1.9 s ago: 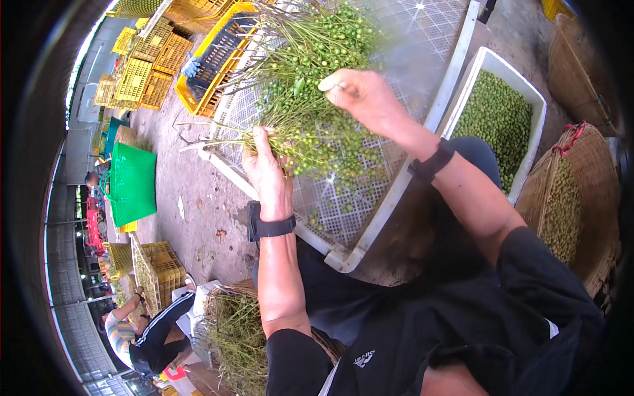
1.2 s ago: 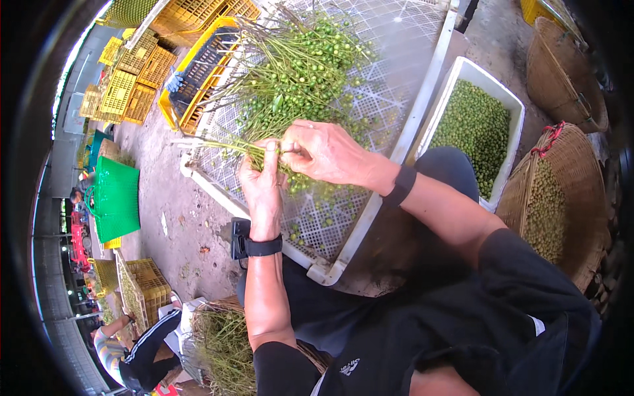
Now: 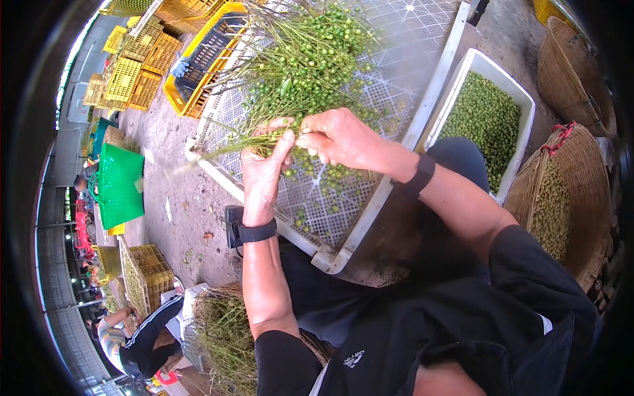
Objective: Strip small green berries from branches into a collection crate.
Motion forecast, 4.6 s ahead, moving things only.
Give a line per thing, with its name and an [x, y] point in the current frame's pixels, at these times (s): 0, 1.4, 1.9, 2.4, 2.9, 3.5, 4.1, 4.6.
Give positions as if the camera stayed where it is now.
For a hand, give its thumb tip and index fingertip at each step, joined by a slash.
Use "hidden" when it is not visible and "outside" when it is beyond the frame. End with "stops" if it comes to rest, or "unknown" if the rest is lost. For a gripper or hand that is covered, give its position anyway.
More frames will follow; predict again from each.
bunch of green berry branches: [266, 142] [259, 142] [263, 141] [269, 130] [293, 139] [292, 137] [299, 133] [241, 150]
left hand: [287, 132]/[283, 124] [281, 128]/[282, 133] [283, 132]/[287, 132] [299, 126]/[300, 128] [317, 131]/[319, 134] [317, 131]/[308, 126] [317, 134]/[310, 131] [248, 138]/[253, 134]
right hand: [302, 139]/[314, 143] [293, 137]/[297, 137] [302, 128]/[299, 137] [301, 119]/[307, 130] [318, 119]/[326, 129] [313, 120]/[324, 124] [322, 118]/[333, 123] [309, 119]/[302, 120]

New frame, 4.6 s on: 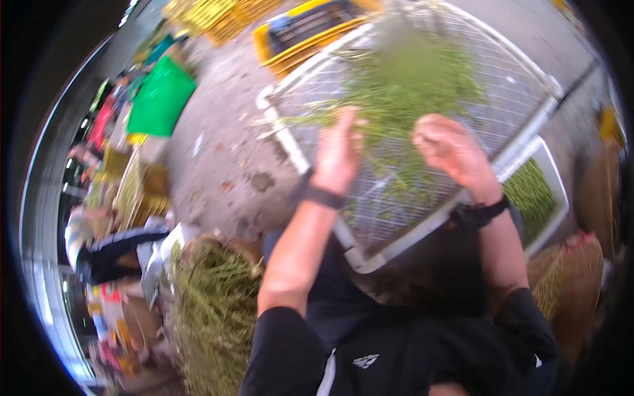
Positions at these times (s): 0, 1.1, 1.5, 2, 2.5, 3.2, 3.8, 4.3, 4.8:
bunch of green berry branches: [339, 119] [364, 127] [367, 125] [360, 121] [358, 124] [361, 129] [358, 128] [351, 125] [350, 123]
left hand: [353, 113]/[357, 112] [376, 120]/[378, 125] [378, 118]/[378, 123] [374, 114]/[376, 118] [366, 112]/[372, 117] [368, 114]/[375, 120] [359, 112]/[367, 117] [345, 107]/[353, 111] [345, 106]/[351, 111]
right hand: [428, 129]/[418, 126] [400, 151]/[394, 145] [397, 150]/[397, 158] [391, 148]/[390, 143] [400, 143]/[394, 143] [392, 144]/[389, 146] [401, 140]/[397, 137] [402, 143]/[397, 134] [405, 145]/[398, 153]

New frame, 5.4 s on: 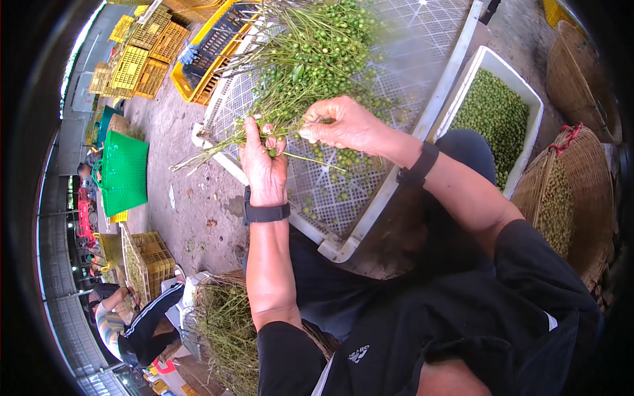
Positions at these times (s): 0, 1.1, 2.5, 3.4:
left hand: [246, 120]/[256, 121] [248, 120]/[259, 119] [253, 119]/[267, 118] [284, 118]/[274, 108]
right hand: [302, 135]/[306, 133] [298, 149]/[301, 155] [307, 116]/[304, 124] [309, 110]/[306, 115]

